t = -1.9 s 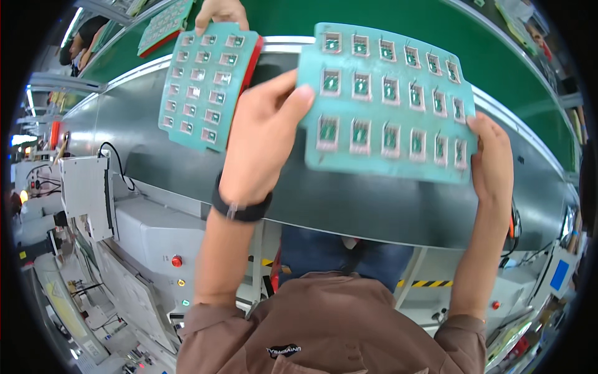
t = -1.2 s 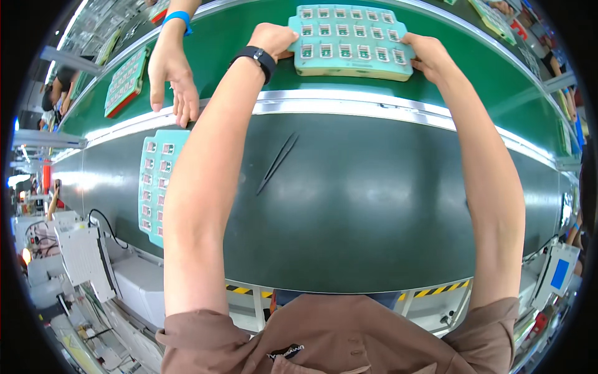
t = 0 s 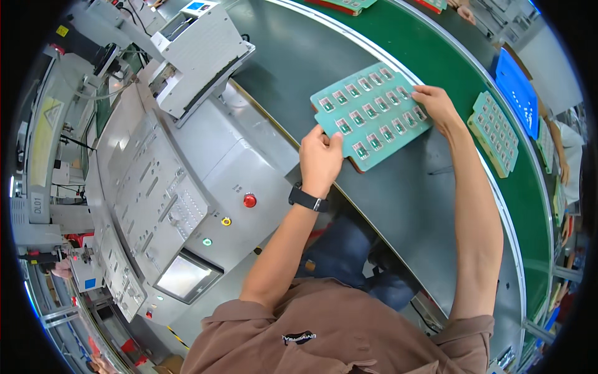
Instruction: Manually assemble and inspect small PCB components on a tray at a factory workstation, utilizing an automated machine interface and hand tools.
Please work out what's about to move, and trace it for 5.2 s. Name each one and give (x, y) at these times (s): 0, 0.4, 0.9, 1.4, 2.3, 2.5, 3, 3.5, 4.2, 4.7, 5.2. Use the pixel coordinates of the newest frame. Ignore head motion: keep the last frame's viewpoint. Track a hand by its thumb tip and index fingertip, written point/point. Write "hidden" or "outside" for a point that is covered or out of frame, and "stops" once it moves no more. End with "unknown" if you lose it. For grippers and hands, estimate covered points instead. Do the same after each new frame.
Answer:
green PCB tray with red base: (372, 115) (373, 151) (399, 210) (451, 271) (453, 255) (461, 263) (193, 209) (152, 191) (155, 199) (133, 180) (133, 180)
left hand: (339, 135)/(337, 134) (315, 180)/(313, 155) (354, 174)/(366, 161) (464, 225)/(468, 222) (426, 277)/(425, 272) (430, 281)/(424, 277) (121, 250)/(136, 241) (106, 220)/(117, 216) (115, 225)/(121, 237) (241, 265)/(234, 257) (246, 265)/(234, 258)
right hand: (413, 94)/(412, 89) (459, 131)/(451, 115) (448, 239)/(446, 227) (436, 311)/(437, 307) (486, 235)/(482, 226) (494, 244)/(491, 233) (276, 122)/(284, 102) (153, 138)/(165, 133) (143, 161)/(167, 152) (398, 159)/(404, 125) (444, 195)/(441, 170)

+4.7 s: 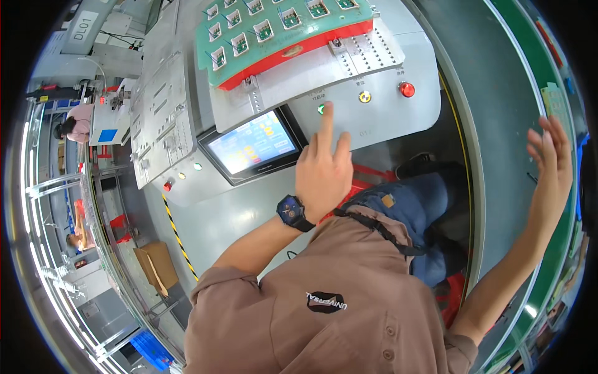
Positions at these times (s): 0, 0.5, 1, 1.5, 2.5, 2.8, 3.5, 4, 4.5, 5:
green PCB tray with yellow base: hidden hidden hidden outside outside outside (476, 332) (464, 317) (456, 362) (445, 366)
left hand: (344, 155)/(344, 141) (351, 157)/(344, 142) (475, 270)/(483, 267) (486, 282)/(489, 286) outside outside (479, 313)/(496, 303) (464, 302)/(481, 294) (459, 343)/(475, 329) (445, 348)/(461, 335)
right hand: (547, 132)/(549, 116) (548, 183)/(549, 166) (496, 287)/(502, 278) (424, 350)/(429, 353) outside outside (435, 363)/(441, 359) (428, 349)/(434, 347) outside outside

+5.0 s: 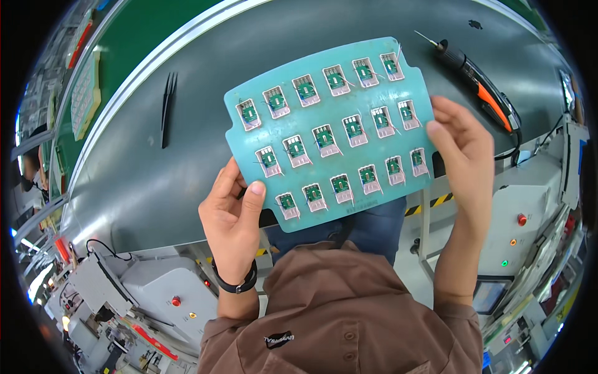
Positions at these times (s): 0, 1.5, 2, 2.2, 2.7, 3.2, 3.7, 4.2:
green PCB tray with yellow base: (332, 136) (362, 120) stops
black and orange electric screwdriver: (478, 86) (537, 159) (534, 176) (529, 177) (529, 206) (521, 248) (495, 257) (548, 302)
left hand: (262, 185)/(246, 152) (455, 24)/(452, 20) (450, 24)/(446, 24) (465, 5)/(454, 0) (358, 172)/(345, 153) (381, 209)/(370, 193) (384, 218)/(357, 205) (379, 234)/(363, 225)
right hand: (436, 125)/(433, 103) (542, 194)/(525, 138) (538, 223)/(536, 159) (543, 211)/(524, 164) (564, 223)/(554, 189) unknown

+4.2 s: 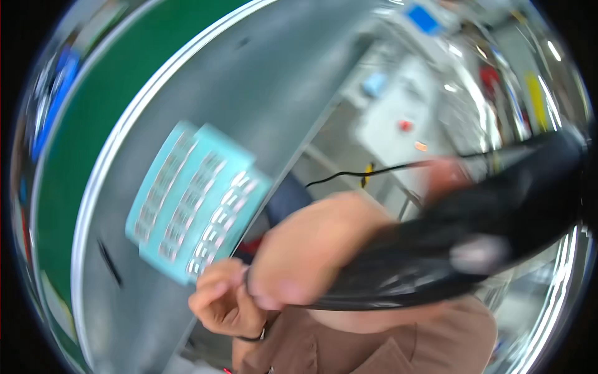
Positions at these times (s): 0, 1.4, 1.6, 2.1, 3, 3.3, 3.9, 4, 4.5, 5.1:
black and orange electric screwdriver: (448, 243) (491, 204) (488, 204) (409, 238) (345, 299) (364, 291) (360, 280) (355, 277) (296, 183) (168, 166)
left hand: (242, 277)/(217, 282) (394, 243)/(391, 238) (387, 247)/(387, 231) (284, 275)/(253, 262) (249, 287)/(229, 290) (252, 288)/(230, 291) unknown
right hand: (537, 268)/(526, 206) (512, 226)/(508, 164) (533, 220)/(535, 160) (505, 283)/(470, 240) outside/(377, 349) outside/(405, 345) unknown

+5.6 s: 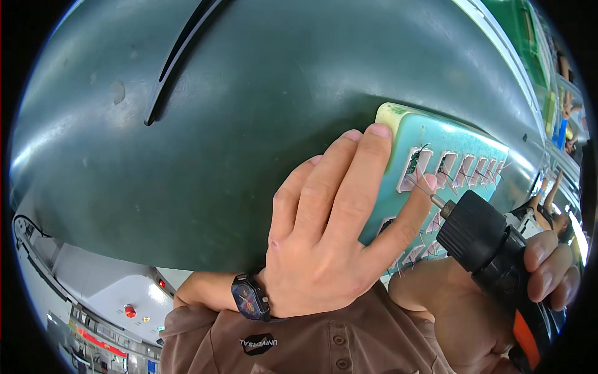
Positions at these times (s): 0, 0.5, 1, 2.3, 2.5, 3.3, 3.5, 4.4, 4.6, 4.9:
black and orange electric screwdriver: (505, 273) (498, 269) (500, 277) (482, 291) (484, 297) (480, 296) (470, 295) (519, 251) (523, 246) (508, 220)
left hand: (380, 213)/(420, 175) (379, 206)/(416, 170) (374, 200)/(405, 168) (353, 216)/(361, 183) (351, 214)/(358, 178) (349, 220)/(351, 184) (345, 219)/(347, 182) (367, 224)/(408, 187) (372, 225)/(407, 185) (368, 226)/(396, 185)

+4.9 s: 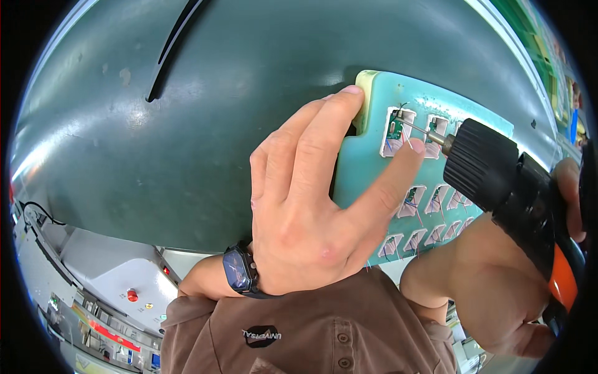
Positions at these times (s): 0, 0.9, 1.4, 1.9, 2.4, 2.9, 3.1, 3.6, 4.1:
black and orange electric screwdriver: (519, 201) (500, 313) (510, 282) (502, 294) (497, 286) (501, 254) (497, 241) (502, 222) (501, 223)
left hand: (371, 201)/(397, 153) (395, 263)/(425, 257) (502, 46)/(482, 29) (539, 144)/(542, 139) (537, 141)/(539, 137) (562, 85)/(544, 50) (517, 68)/(497, 43) (478, 58)/(462, 38) (473, 77)/(462, 57)

